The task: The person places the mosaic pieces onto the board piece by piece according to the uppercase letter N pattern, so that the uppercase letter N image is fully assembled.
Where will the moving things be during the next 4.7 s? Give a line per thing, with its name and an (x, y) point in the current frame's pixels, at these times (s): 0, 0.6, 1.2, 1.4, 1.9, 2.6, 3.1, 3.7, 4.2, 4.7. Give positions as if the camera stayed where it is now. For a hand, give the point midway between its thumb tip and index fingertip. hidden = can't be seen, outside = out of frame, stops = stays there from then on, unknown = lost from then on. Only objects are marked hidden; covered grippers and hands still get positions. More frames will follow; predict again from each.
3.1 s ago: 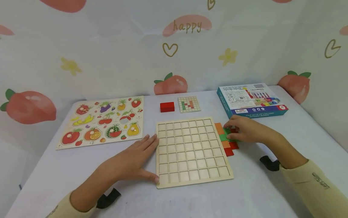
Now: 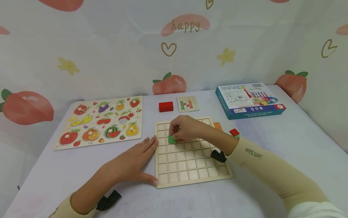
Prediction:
green square tile: (222, 137) (222, 137) (222, 137) (222, 137) (222, 137) (227, 135) (228, 134) (226, 131) (222, 132) (212, 133)
right hand: (171, 138) (169, 141) (171, 141) (184, 142) (222, 137) (226, 136) (227, 135) (224, 130) (221, 130) (212, 131)

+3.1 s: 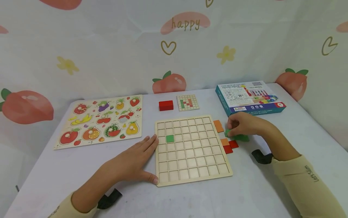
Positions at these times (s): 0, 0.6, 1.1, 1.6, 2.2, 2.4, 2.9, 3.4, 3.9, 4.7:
green square tile: (228, 133) (226, 130) (222, 131) (212, 132) (199, 132) (194, 133) (185, 137) (174, 141) (171, 147) (169, 147)
right hand: (227, 134) (224, 129) (221, 129) (212, 130) (200, 131) (196, 132) (184, 135) (174, 141) (170, 145) (169, 149)

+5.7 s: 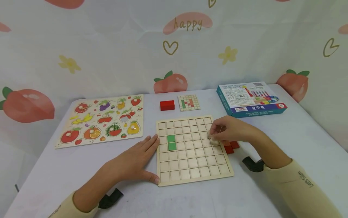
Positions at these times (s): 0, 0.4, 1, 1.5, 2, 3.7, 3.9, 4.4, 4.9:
green square tile: (238, 137) (238, 137) (235, 136) (232, 136) (231, 135) (196, 148) (191, 149) (180, 152) (173, 155)
right hand: (211, 139) (236, 137) (234, 139) (233, 138) (233, 137) (197, 146) (192, 147) (180, 151) (173, 154)

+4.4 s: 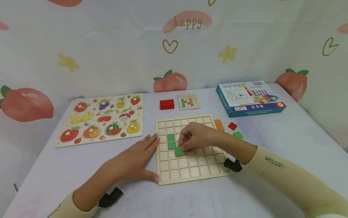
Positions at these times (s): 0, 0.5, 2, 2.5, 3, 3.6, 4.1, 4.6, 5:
green square tile: (179, 151) (173, 154) stops
green square tile: (238, 135) (238, 135) hidden hidden (238, 135) (238, 135) (236, 133) (228, 134) (215, 142)
right hand: (180, 150) (173, 153) (197, 137) (227, 135) (238, 135) (240, 135) (236, 131) (229, 133) (216, 141)

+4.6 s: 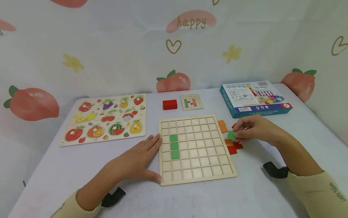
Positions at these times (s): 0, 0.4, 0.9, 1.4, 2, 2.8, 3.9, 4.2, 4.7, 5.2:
green square tile: (232, 136) (218, 143) (199, 154) (185, 163) (176, 165) stops
red square tile: (234, 126) (234, 126) (234, 126) (234, 126) (234, 126) (234, 126) (235, 128) (234, 128) (230, 124) (224, 126)
right hand: (233, 134) (220, 142) (201, 154) (185, 163) (177, 165) (188, 145) (234, 130) (233, 130) (229, 123) (223, 124)

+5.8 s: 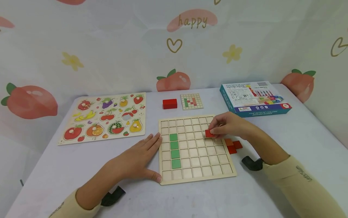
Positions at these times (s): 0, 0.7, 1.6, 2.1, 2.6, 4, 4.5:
red square tile: (209, 133) (192, 141) (183, 144) stops
red square tile: (238, 145) (238, 145) (238, 145) (238, 145) (236, 143) (238, 138) (238, 136)
right hand: (209, 132) (191, 140) (184, 144) (209, 139) (230, 147) (236, 143) (235, 137)

